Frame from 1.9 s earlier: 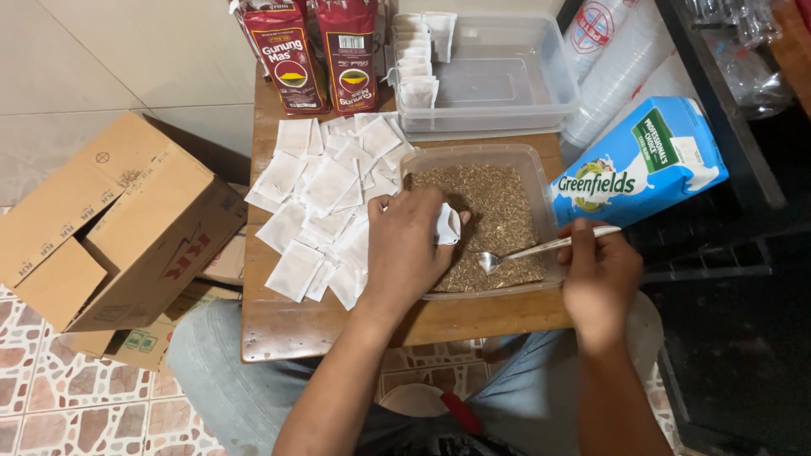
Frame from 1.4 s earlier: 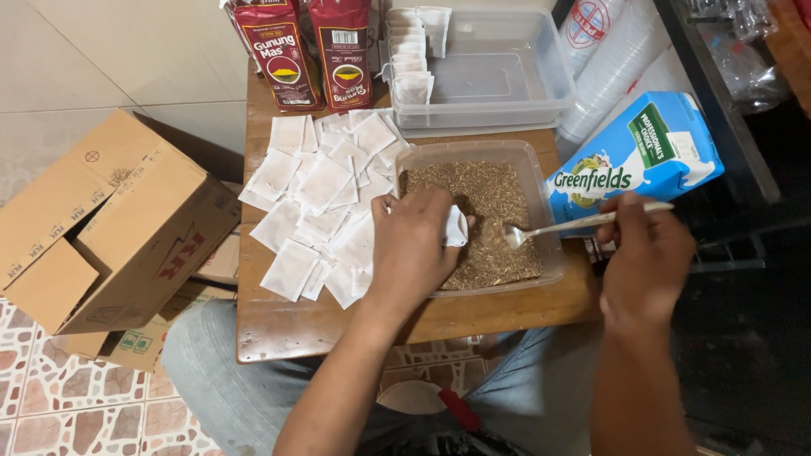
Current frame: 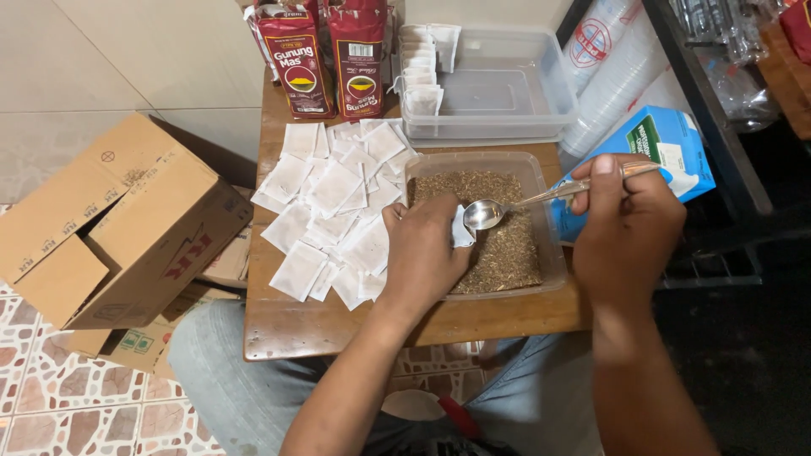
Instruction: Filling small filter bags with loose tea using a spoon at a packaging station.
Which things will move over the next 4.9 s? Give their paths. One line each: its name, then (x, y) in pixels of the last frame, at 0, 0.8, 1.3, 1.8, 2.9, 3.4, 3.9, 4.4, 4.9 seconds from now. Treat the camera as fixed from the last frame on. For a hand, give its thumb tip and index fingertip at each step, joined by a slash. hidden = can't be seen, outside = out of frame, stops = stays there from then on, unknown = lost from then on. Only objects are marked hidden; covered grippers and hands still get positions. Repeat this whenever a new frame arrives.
metal spoon: (558, 191) (562, 199) (564, 216) (559, 249) (545, 192) (562, 199) (564, 257) (588, 236) (557, 205)
small white tea filter bag: (461, 228) (459, 228) (454, 230) (450, 232) (469, 238) (467, 236) (456, 231) (463, 235) (475, 239)
left hand: (451, 241)/(453, 237) (448, 241)/(452, 235) (453, 235)/(460, 228) (458, 234)/(449, 230) (461, 251)/(468, 236) (464, 243)/(467, 234) (470, 224)/(458, 227) (455, 245)/(459, 228) (465, 254)/(470, 231)
right hand: (610, 159)/(577, 183) (614, 166)/(585, 210) (621, 191)/(590, 206) (605, 234)/(577, 244) (584, 153)/(564, 179) (629, 161)/(597, 181) (603, 235)/(580, 252) (635, 212)/(606, 232) (605, 168)/(576, 201)

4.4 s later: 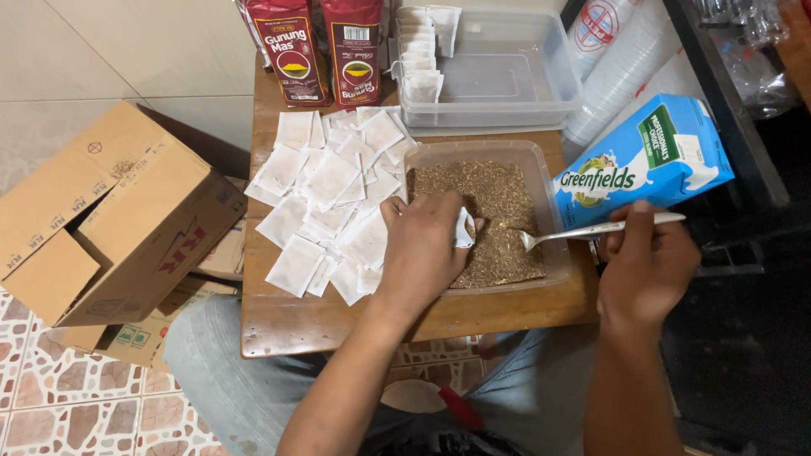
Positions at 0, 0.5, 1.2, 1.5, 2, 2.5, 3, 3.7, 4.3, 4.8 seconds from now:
metal spoon: (596, 229) (565, 199) (569, 181) (595, 189) (550, 249) (540, 248) (527, 246) (527, 246) (535, 251) (540, 254)
small white tea filter bag: (465, 229) (477, 233) (474, 228) (469, 226) (461, 204) (495, 210) (502, 212) (501, 221) (493, 220) (455, 220)
left hand: (457, 239)/(460, 222) (467, 248)/(472, 225) (466, 243)/(473, 222) (464, 242)/(474, 218) (496, 200)/(480, 191) (500, 245)/(503, 177) (488, 209)/(492, 205) (482, 206)/(492, 204) (508, 249)/(487, 163) (482, 206)/(462, 201)
right hand: (644, 204)/(613, 225) (616, 159)/(584, 193) (630, 133)/(598, 170) (657, 151)/(613, 180) (580, 248)/(601, 234) (502, 219)/(511, 215) (518, 214)/(517, 216) (519, 226)/(518, 220) (513, 228)/(512, 215) (560, 266)/(574, 273)

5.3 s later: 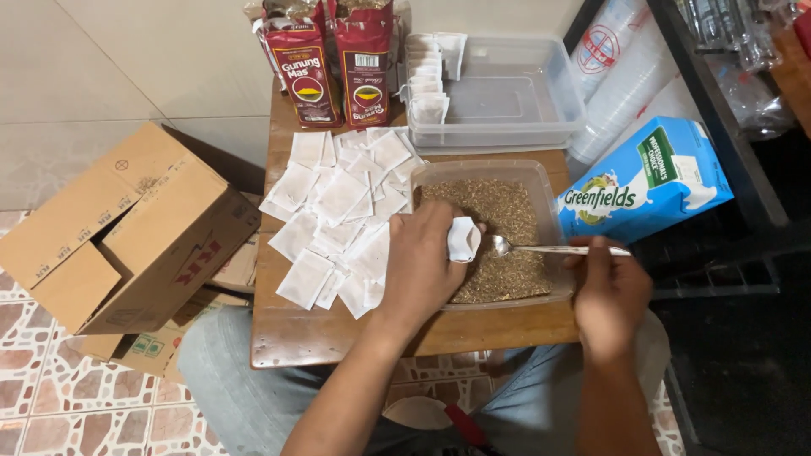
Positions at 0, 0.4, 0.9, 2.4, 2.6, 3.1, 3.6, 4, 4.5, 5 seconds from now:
metal spoon: (559, 250) (597, 246) (557, 222) (567, 217) (556, 218) (578, 249) (559, 261) (525, 267) stops
small white tea filter bag: (463, 239) (469, 235) (472, 241) (469, 239) (468, 239) (445, 227) (461, 235) (452, 218) (495, 231) (495, 243)
left hand: (466, 235)/(459, 231) (439, 251)/(455, 222) (448, 259)/(462, 229) (442, 257)/(458, 232) (445, 259)/(452, 234) (474, 218)/(448, 238) (489, 228)/(472, 231) (486, 246)/(461, 202) (495, 245)/(493, 204) (483, 230)/(485, 227)
right hand: (602, 241)/(570, 248) (653, 235)/(623, 240) (602, 187)/(569, 217) (625, 184)/(589, 226) (598, 189)/(574, 204) (636, 235)/(605, 242) (603, 255)/(579, 260) (578, 265)/(605, 252) (513, 235)/(520, 232) (510, 235)/(505, 223)

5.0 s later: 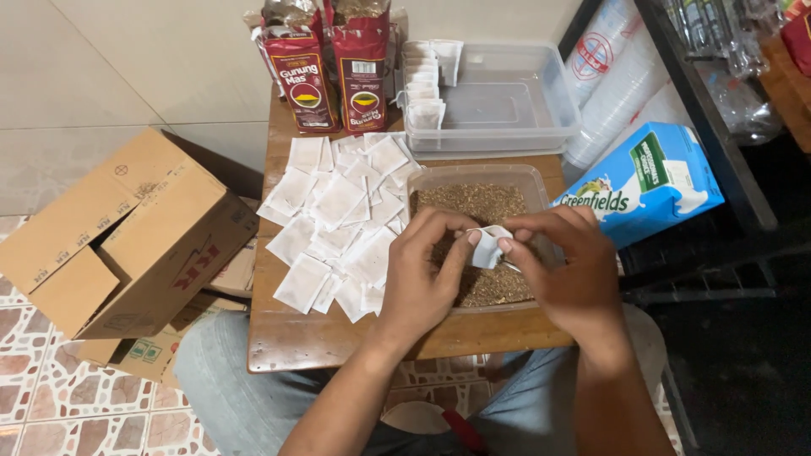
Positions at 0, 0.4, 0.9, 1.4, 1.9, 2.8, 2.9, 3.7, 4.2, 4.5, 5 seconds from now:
small white tea filter bag: (489, 247) (490, 248) (486, 238) (501, 245) (508, 238) (502, 233) (496, 232) (494, 244) (497, 235) (498, 231) (504, 243)
left hand: (476, 234)/(479, 231) (488, 236)/(492, 232) (499, 257)/(495, 240) (491, 223)/(499, 221) (496, 223)/(500, 222) (491, 224)/(498, 222) (495, 228)/(493, 221) (486, 224)/(491, 225) (501, 265)/(500, 235) (504, 247)/(497, 210) (494, 225)/(494, 224)
right hand: (504, 239)/(499, 227) (505, 240)/(500, 234) (510, 223)/(502, 223) (507, 234)/(510, 227) (512, 228)/(511, 215) (518, 211)/(519, 215) (515, 219)/(514, 220) (506, 223)/(505, 229) (525, 224)/(517, 229) (515, 222)/(516, 224) (505, 231)/(509, 220)

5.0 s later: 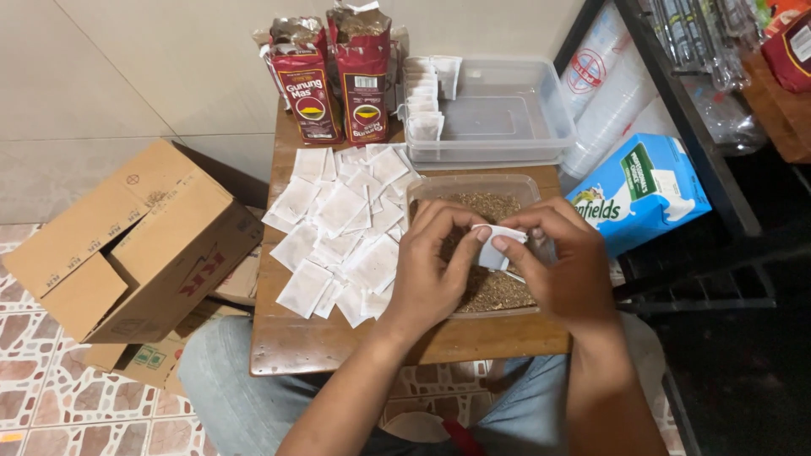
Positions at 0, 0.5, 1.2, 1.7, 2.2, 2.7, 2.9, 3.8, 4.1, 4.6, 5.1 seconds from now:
small white tea filter bag: (497, 247) (491, 242) (494, 250) (502, 243) (485, 228) (491, 243) (494, 247) (497, 248) (496, 253) (494, 237) (493, 249)
left hand: (486, 230)/(487, 229) (487, 234)/(485, 229) (480, 224)/(486, 237) (517, 273)/(505, 249) (495, 251)/(502, 217) (499, 234)/(497, 226) (497, 233)/(495, 228) (491, 234)/(495, 229) (491, 232)/(493, 233) (510, 266)/(496, 246) (491, 223)/(490, 235)
right hand: (498, 237)/(502, 226) (506, 223)/(500, 231) (512, 233)/(501, 241) (527, 225)/(514, 231) (551, 214)/(542, 192) (500, 234)/(505, 234) (503, 232)/(506, 231) (509, 233)/(510, 235) (504, 226)/(507, 232) (520, 219)/(518, 229) (504, 226)/(505, 234)

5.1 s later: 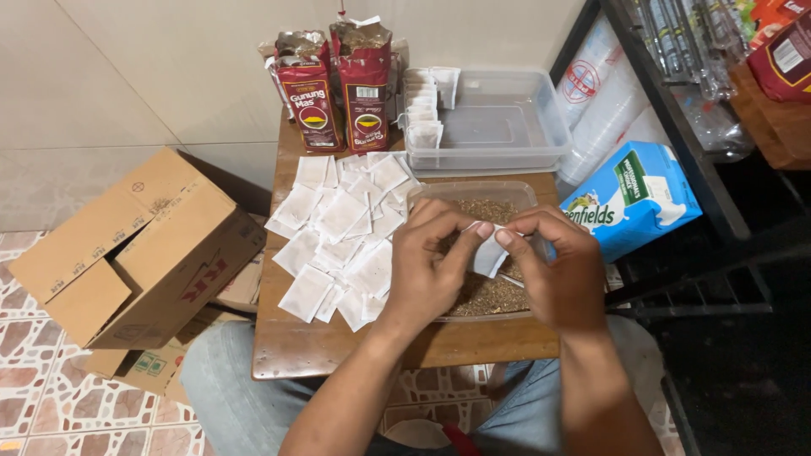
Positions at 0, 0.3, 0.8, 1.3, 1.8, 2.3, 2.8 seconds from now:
small white tea filter bag: (490, 252) (491, 250) (491, 242) (491, 244) (491, 246) (501, 140) (453, 99)
left hand: (488, 226)/(487, 238) (486, 223)/(491, 233) (501, 270)/(492, 253) (503, 269)/(493, 220) (496, 263)/(488, 245) (462, 253)/(446, 216) (391, 253)/(388, 236)
right hand: (501, 230)/(502, 238) (503, 232)/(501, 238) (515, 227)/(513, 236) (511, 228)/(510, 235) (513, 231)/(510, 235) (512, 147)/(516, 142) (462, 100)/(460, 89)

